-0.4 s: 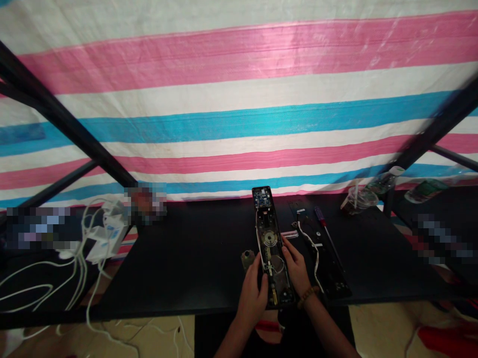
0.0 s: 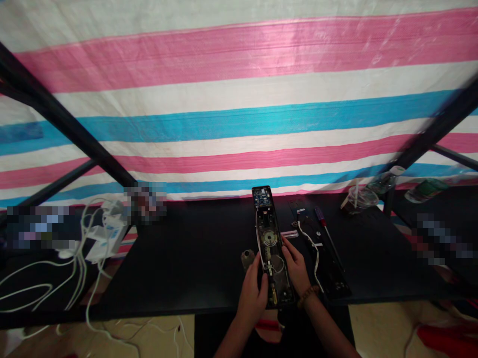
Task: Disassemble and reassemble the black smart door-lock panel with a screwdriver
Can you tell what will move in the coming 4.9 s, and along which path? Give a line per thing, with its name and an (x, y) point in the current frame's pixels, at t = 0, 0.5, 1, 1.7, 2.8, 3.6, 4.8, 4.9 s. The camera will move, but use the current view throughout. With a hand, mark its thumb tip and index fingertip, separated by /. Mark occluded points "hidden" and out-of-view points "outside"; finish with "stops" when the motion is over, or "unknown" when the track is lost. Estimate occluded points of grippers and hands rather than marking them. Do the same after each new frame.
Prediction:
metal gear cover plate: (248, 259) (248, 259) (248, 259) (247, 256) (248, 254) (269, 239) (269, 245) (269, 245)
left hand: (264, 274)/(261, 254) (265, 274)/(261, 254) (265, 274)/(261, 254) (251, 253)/(250, 247) (247, 250)/(245, 245) (271, 238)/(270, 232) (267, 261)/(257, 246) (267, 261)/(257, 246)
right hand: (283, 247)/(280, 236) (283, 247)/(280, 236) (283, 246)/(280, 236) (304, 237)/(298, 231) (269, 240)/(266, 238) (305, 223)/(300, 220) (260, 216)/(261, 218) (260, 218)/(260, 221)

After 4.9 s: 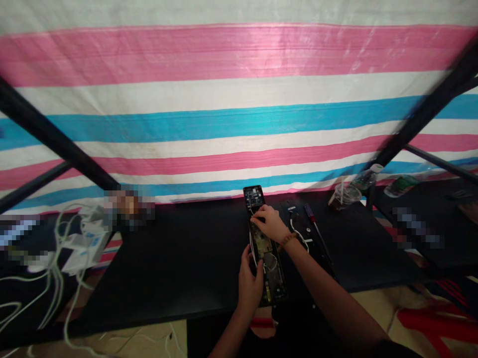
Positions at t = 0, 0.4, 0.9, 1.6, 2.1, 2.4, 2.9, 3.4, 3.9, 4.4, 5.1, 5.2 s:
left hand: (259, 260)/(249, 246) (259, 261)/(249, 246) (259, 261)/(249, 247) (260, 261)/(249, 247) (260, 262)/(250, 247) (261, 262)/(252, 246) (159, 213)/(148, 210) (172, 222)/(165, 219) (255, 242)/(251, 235) (255, 239)/(249, 232) (253, 223)/(248, 216) (254, 223)/(249, 216)
right hand: (252, 218)/(252, 221) (244, 219)/(250, 224) (251, 223)/(250, 226) (254, 225)/(251, 227) (255, 226)/(251, 226) (255, 226)/(251, 221) (256, 225)/(254, 216) (272, 223)/(269, 217) (254, 231)/(250, 220) (256, 228)/(245, 219) (265, 207)/(258, 203) (264, 206)/(258, 202)

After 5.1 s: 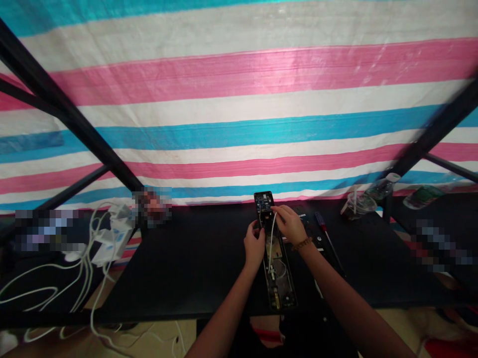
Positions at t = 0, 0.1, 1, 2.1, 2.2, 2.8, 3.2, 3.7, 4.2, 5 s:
left hand: (264, 227)/(259, 221) (265, 227)/(260, 221) (262, 234)/(259, 226) (264, 246)/(260, 234) (264, 246)/(260, 234) (268, 248)/(263, 235) (266, 249)/(264, 237) (270, 251)/(262, 239) (267, 255)/(262, 243) (267, 252)/(264, 244)
right hand: (277, 212)/(269, 208) (275, 211)/(270, 207) (259, 210)/(255, 211) (257, 212)/(256, 214) (258, 212)/(256, 214) (259, 212)/(256, 214) (260, 212)/(257, 212) (263, 212)/(258, 210) (265, 233)/(263, 235) (264, 234)/(261, 235)

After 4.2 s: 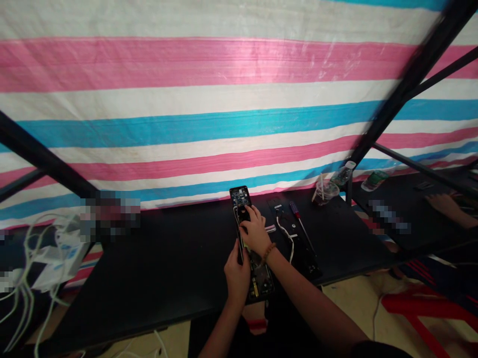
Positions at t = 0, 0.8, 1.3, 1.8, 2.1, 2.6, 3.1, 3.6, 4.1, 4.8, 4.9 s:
black smart lock panel body: (252, 249) (250, 249) (249, 240) (249, 240) (249, 240) (250, 241) (251, 242) (251, 243) (250, 241) (246, 241) (246, 241)
white connector cable: (292, 244) (292, 244) (292, 244) (292, 244) (294, 235) (286, 235) hidden hidden hidden (240, 236) (233, 232)
left hand: (244, 249)/(239, 239) (243, 247)/(241, 240) (114, 216)/(111, 220) (182, 224)/(183, 223) (199, 246)/(192, 241) (246, 247)/(237, 234) (251, 249)/(239, 237) (252, 253)/(239, 239) (250, 251)/(239, 239) (267, 250)/(264, 244) (265, 252)/(264, 247)
right hand: (241, 228)/(239, 230) (240, 230)/(238, 231) (276, 233)/(272, 231) (287, 228)/(285, 227) (276, 209)/(279, 208) (251, 203)/(249, 204) (246, 206)/(246, 208) (247, 206)/(246, 208) (249, 207)/(246, 202) (293, 250)/(289, 242) (305, 265)/(304, 256)

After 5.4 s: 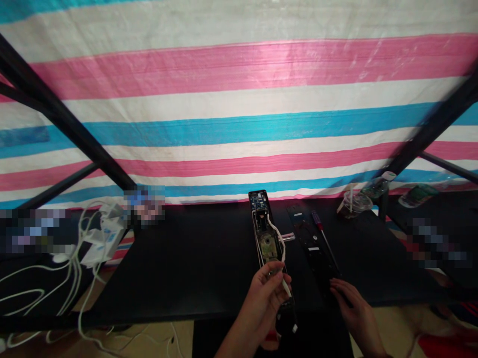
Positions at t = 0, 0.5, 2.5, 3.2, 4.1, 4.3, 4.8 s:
black lock back cover plate: (316, 254) (314, 252) hidden (273, 248) (271, 249) (271, 247) (271, 244)
white connector cable: (284, 249) (285, 248) (264, 236) (266, 260) (280, 256) stops
left hand: (284, 272)/(281, 266) (283, 267)/(281, 261) (255, 231)/(264, 230) (255, 280)/(249, 258) (262, 255)/(257, 239) (262, 255)/(259, 240) (265, 250)/(257, 234)

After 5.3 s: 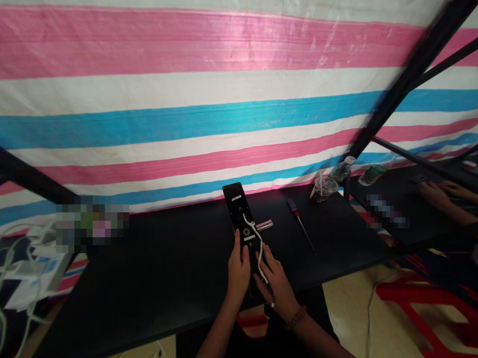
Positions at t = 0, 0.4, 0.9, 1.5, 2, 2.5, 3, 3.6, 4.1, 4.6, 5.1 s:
left hand: (245, 246)/(238, 230) (242, 245)/(232, 232) (237, 233)/(229, 224) (232, 197)/(232, 202) (236, 201)/(237, 206) (237, 210)/(238, 210) (238, 212)/(237, 212) (241, 226)/(237, 220) (242, 229)/(237, 222) (246, 251)/(238, 238) (250, 261)/(238, 241)
right hand: (258, 273)/(254, 252) (263, 284)/(256, 274) (259, 283)/(255, 279) (261, 284)/(254, 281) (260, 283)/(256, 284) (262, 288)/(258, 277) (261, 285)/(256, 286) (263, 292)/(258, 282) (265, 296)/(261, 288) (262, 283)/(256, 277) (263, 286)/(259, 276)

